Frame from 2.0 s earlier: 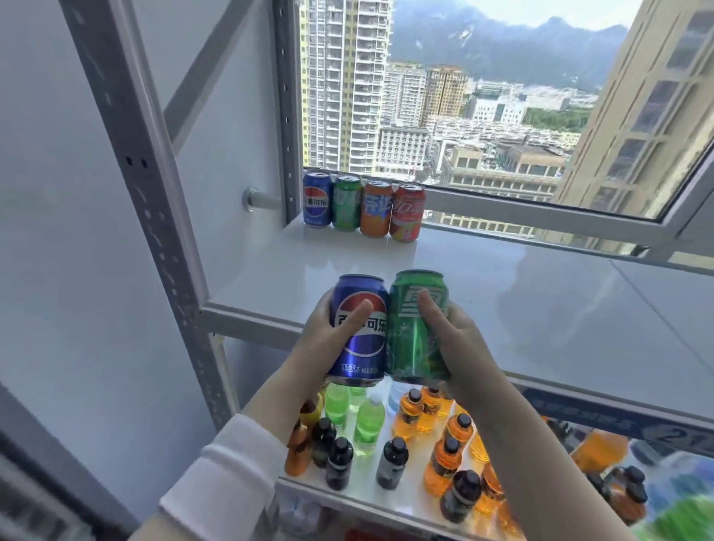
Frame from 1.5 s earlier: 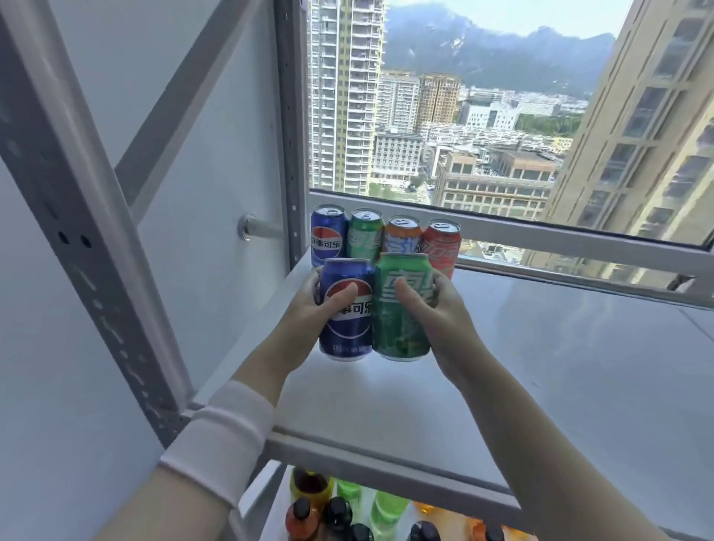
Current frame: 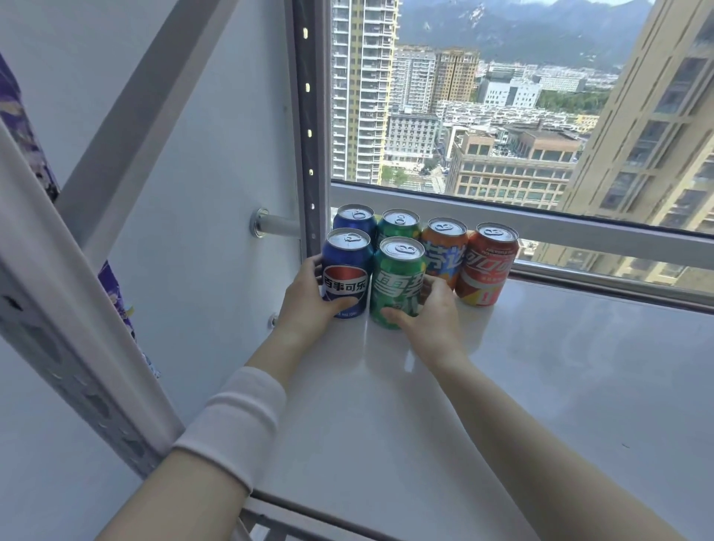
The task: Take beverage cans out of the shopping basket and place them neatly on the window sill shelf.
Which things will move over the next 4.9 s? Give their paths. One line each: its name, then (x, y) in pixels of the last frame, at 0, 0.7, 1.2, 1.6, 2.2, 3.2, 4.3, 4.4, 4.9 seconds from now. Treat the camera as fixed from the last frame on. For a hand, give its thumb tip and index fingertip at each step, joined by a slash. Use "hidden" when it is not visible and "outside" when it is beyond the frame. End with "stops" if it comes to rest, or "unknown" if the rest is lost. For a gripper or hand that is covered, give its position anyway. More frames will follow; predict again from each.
green Sprite can: (397, 282) (397, 274) (397, 271) (390, 269) stops
left hand: (353, 299)/(330, 257) (357, 292)/(330, 252) (354, 292)/(328, 255) (392, 388)/(362, 334) outside outside outside outside outside
right hand: (383, 307)/(415, 274) (381, 298)/(418, 269) (384, 305)/(428, 270) (446, 420)/(479, 363) outside outside outside outside outside

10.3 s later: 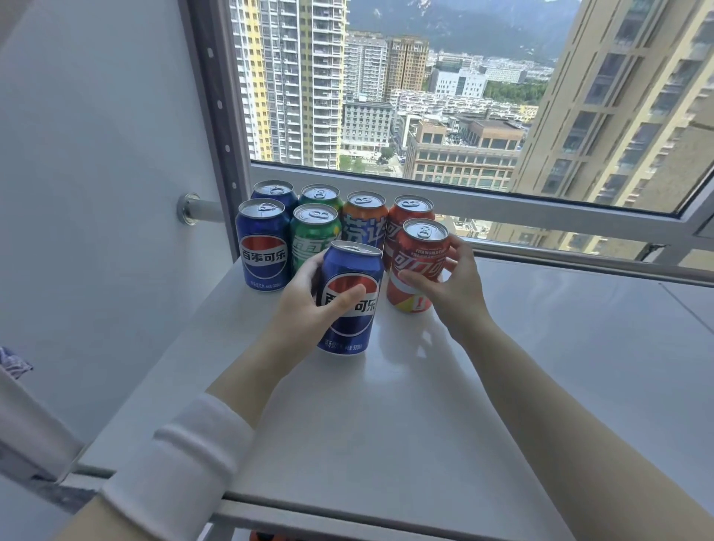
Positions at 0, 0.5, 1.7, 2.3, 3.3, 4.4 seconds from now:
blue Pepsi can: (349, 298) (349, 297) (253, 318) (214, 296) (225, 283) outside
left hand: (364, 287)/(345, 250) (362, 287)/(343, 250) (301, 305)/(283, 263) (253, 292)/(230, 247) (257, 277)/(237, 234) outside
right hand: (400, 271)/(437, 235) (398, 266)/(438, 233) (264, 269)/(301, 244) (225, 258)/(264, 227) (346, 318)/(366, 294) outside

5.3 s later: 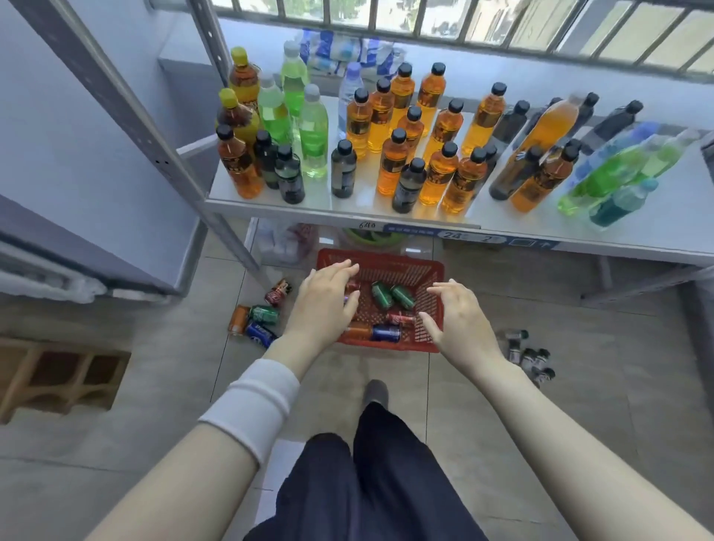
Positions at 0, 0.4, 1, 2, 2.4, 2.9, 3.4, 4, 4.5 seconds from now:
orange Fanta can: (343, 295) (343, 295) (343, 295) (350, 294) (346, 268) (318, 184) outside outside outside
orange Fanta can: (357, 331) (357, 331) (357, 331) (379, 302) (394, 261) (385, 161) outside outside outside
left hand: (355, 289)/(355, 259) (341, 312)/(339, 294) (347, 305)/(347, 288) (356, 294)/(346, 276) (352, 254)/(347, 240) (327, 151)/(320, 145) outside outside outside
right hand: (422, 313)/(430, 288) (399, 314)/(405, 299) (359, 331)/(359, 319) (379, 298)/(384, 291) (393, 247)/(401, 243) (380, 109)/(404, 120) outside outside outside

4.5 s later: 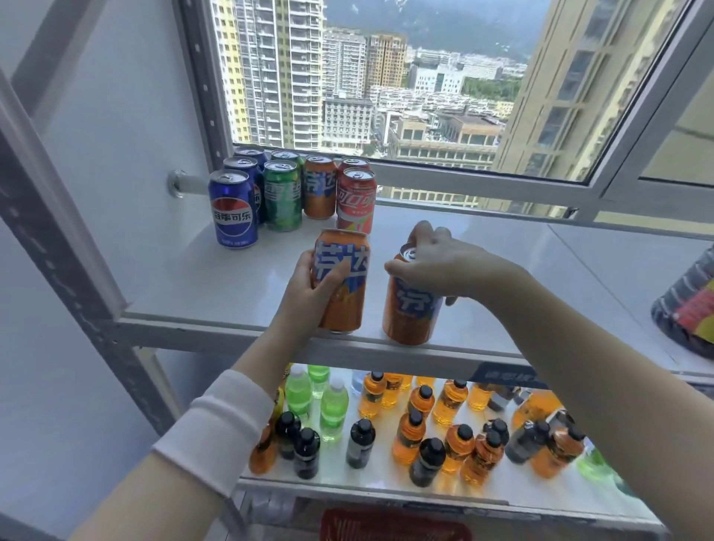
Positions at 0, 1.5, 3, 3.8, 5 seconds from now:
orange Fanta can: (340, 280) (276, 243) (303, 235) (316, 212) (314, 212)
orange Fanta can: (413, 297) (314, 176) (296, 164) stops
left hand: (343, 258)/(336, 247) (280, 226)/(282, 217) (310, 224)/(302, 211) (311, 232)/(300, 212) (307, 236)/(295, 211)
right hand: (384, 259)/(410, 238) (306, 170)/(326, 143) (304, 162)/(314, 155) (298, 194)/(315, 167) (306, 190)/(336, 164)

